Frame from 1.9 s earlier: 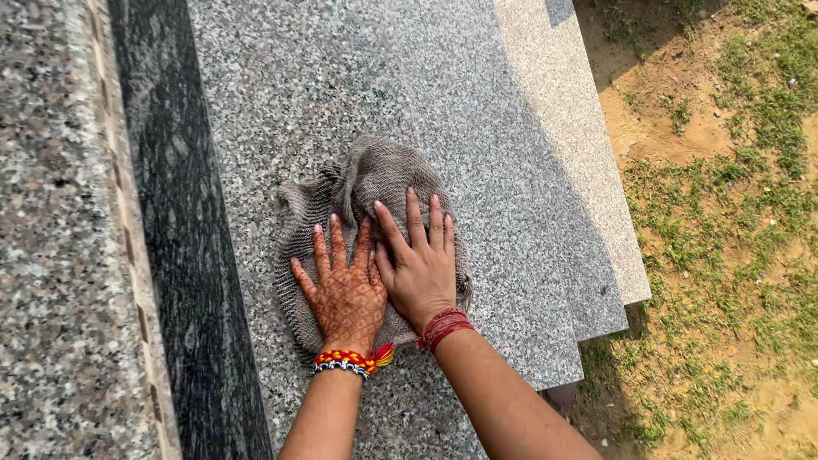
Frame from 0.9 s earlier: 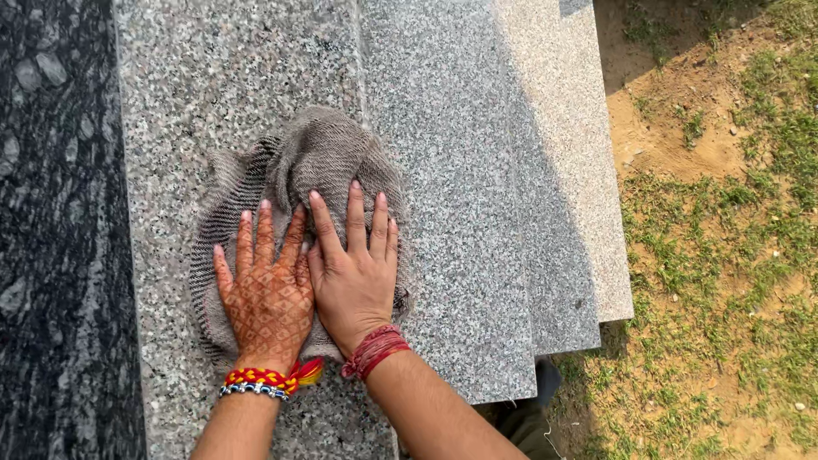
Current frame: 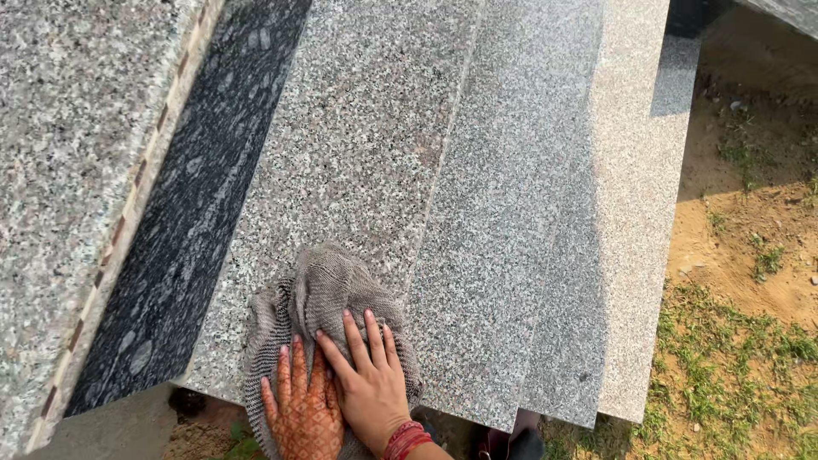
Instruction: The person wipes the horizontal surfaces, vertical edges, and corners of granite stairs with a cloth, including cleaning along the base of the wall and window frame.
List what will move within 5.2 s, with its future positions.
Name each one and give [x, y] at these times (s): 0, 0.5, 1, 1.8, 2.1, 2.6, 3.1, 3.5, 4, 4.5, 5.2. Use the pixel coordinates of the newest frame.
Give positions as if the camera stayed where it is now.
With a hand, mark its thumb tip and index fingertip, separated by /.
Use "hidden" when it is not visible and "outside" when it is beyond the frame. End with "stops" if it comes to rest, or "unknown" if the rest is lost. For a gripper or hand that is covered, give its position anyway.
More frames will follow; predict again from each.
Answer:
gray knitted cloth: [332, 349] [393, 219] [421, 119] [326, 280] [353, 237] [365, 151] [343, 237] [340, 244] [362, 187] [393, 137] [380, 109]
left hand: [334, 375]/[318, 343] [399, 234]/[388, 198] [428, 131]/[423, 99] [335, 300]/[317, 267] [360, 255]/[345, 221] [370, 161]/[364, 128] [355, 246]/[341, 216] [354, 250]/[339, 215] [366, 189]/[359, 153] [394, 130]/[392, 103] [388, 104]/[389, 76]
right hand: [335, 366]/[319, 328] [400, 221]/[395, 181] [433, 122]/[437, 83] [330, 285]/[319, 249] [355, 236]/[343, 200] [375, 148]/[376, 108] [357, 240]/[345, 201] [352, 239]/[339, 202] [370, 177]/[366, 137] [403, 123]/[406, 84] [396, 98]/[404, 56]

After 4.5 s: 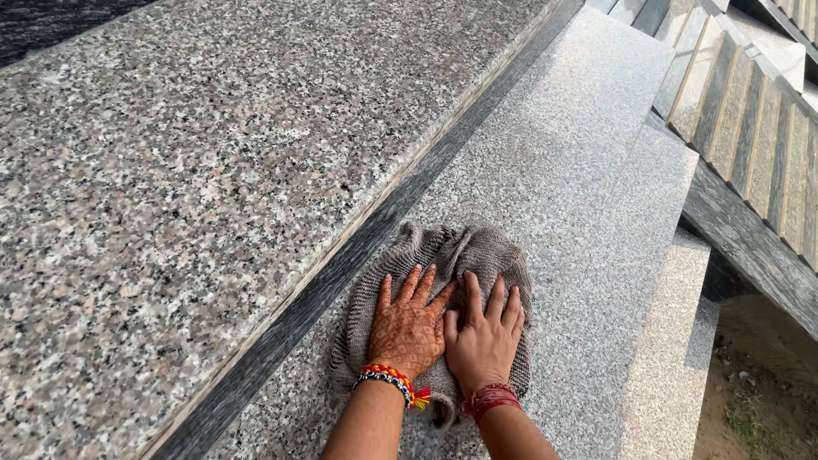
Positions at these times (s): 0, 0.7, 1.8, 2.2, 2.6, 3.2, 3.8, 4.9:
gray knitted cloth: [437, 319] [438, 288] [372, 331] [403, 271] [423, 218] [414, 257] [436, 402] [471, 283]
left hand: [444, 316]/[449, 284] [449, 288]/[459, 259] [373, 339]/[385, 301] [402, 274]/[408, 245] [420, 225]/[422, 196] [422, 265]/[416, 238] [437, 441]/[434, 397] [468, 301]/[475, 275]
right hand: [453, 310]/[472, 273] [459, 285]/[482, 249] [385, 334]/[403, 287] [412, 269]/[426, 232] [429, 214]/[442, 182] [428, 259]/[431, 227] [447, 447]/[452, 394] [482, 290]/[485, 262]

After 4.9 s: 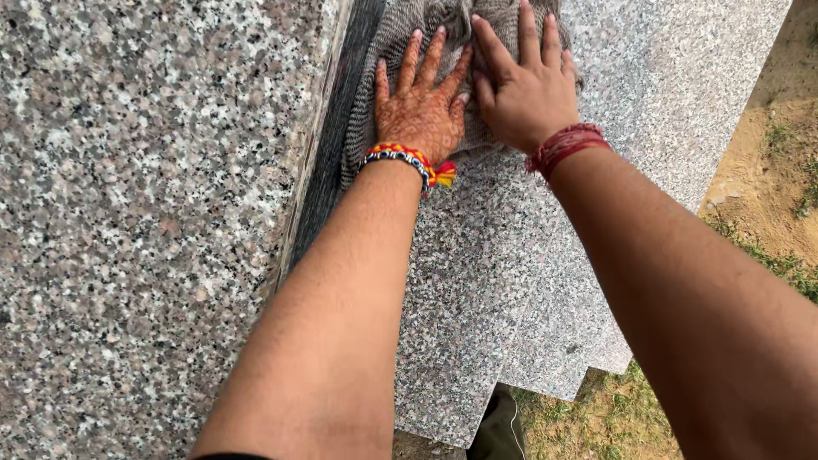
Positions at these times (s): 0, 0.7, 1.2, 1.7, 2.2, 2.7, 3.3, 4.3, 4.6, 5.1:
gray knitted cloth: [460, 66] [424, 328] [412, 389] [439, 267] [451, 137] [410, 272] [390, 342] [474, 120] [434, 189] [378, 334]
left hand: [460, 100]/[467, 48] [429, 359]/[433, 320] [415, 418]/[422, 380] [446, 293]/[459, 253] [456, 164]/[463, 122] [415, 296]/[420, 260] [397, 368]/[403, 330] [480, 137]/[478, 97] [434, 227]/[419, 188] [442, 375]/[377, 360]
right hand: [479, 75]/[479, 16] [439, 353]/[445, 309] [425, 414]/[436, 373] [460, 280]/[469, 239] [469, 151]/[473, 102] [424, 289]/[434, 246] [407, 364]/[412, 322] [488, 126]/[486, 76] [446, 228]/[423, 169] [392, 364]/[352, 355]

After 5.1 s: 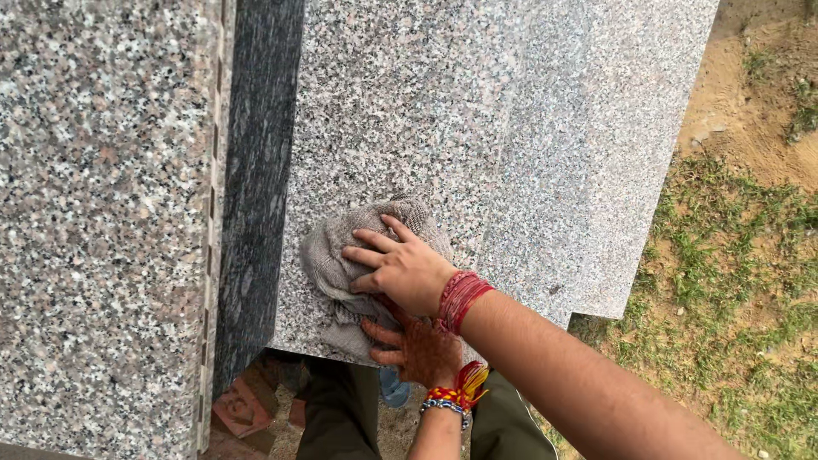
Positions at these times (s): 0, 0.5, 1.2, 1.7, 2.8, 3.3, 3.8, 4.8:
gray knitted cloth: [377, 268] [405, 237] [432, 106] [426, 121] [360, 250] [358, 208] [359, 129] [349, 275]
left hand: [448, 299]/[385, 295] [475, 265]/[408, 244] [458, 144]/[428, 99] [426, 136]/[435, 79] [392, 287]/[392, 266] [386, 237]/[388, 203] [377, 141]/[378, 109] [392, 270]/[386, 261]
right hand: [391, 289]/[354, 288] [417, 246]/[391, 228] [441, 124]/[425, 75] [440, 106]/[441, 75] [371, 279]/[385, 257] [372, 260]/[374, 240] [372, 153]/[367, 135] [372, 285]/[370, 268]

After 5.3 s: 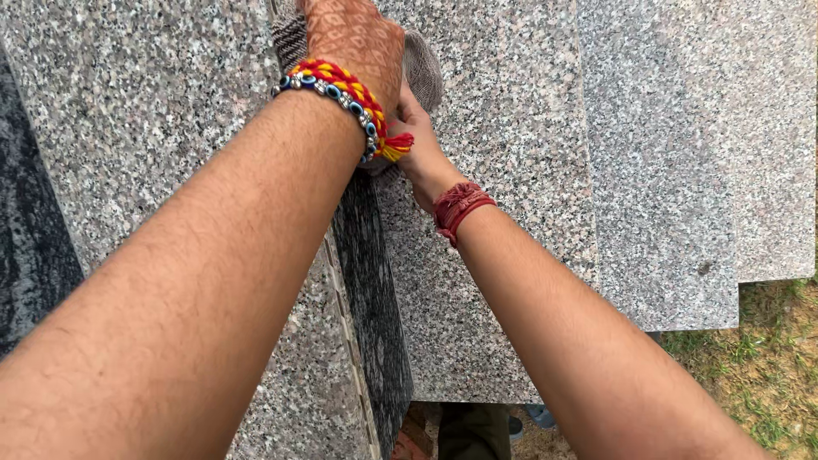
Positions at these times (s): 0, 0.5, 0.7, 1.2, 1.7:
gray knitted cloth: [364, 74] [350, 336] [348, 390] [387, 248] [430, 238]
left hand: [373, 111]/[360, 47] [390, 346]/[384, 325] [391, 406]/[378, 375] [376, 252]/[367, 231] [431, 300]/[419, 242]
right hand: [371, 108]/[373, 73] [371, 375]/[374, 339] [366, 430]/[365, 397] [418, 290]/[414, 217] [440, 313]/[440, 255]

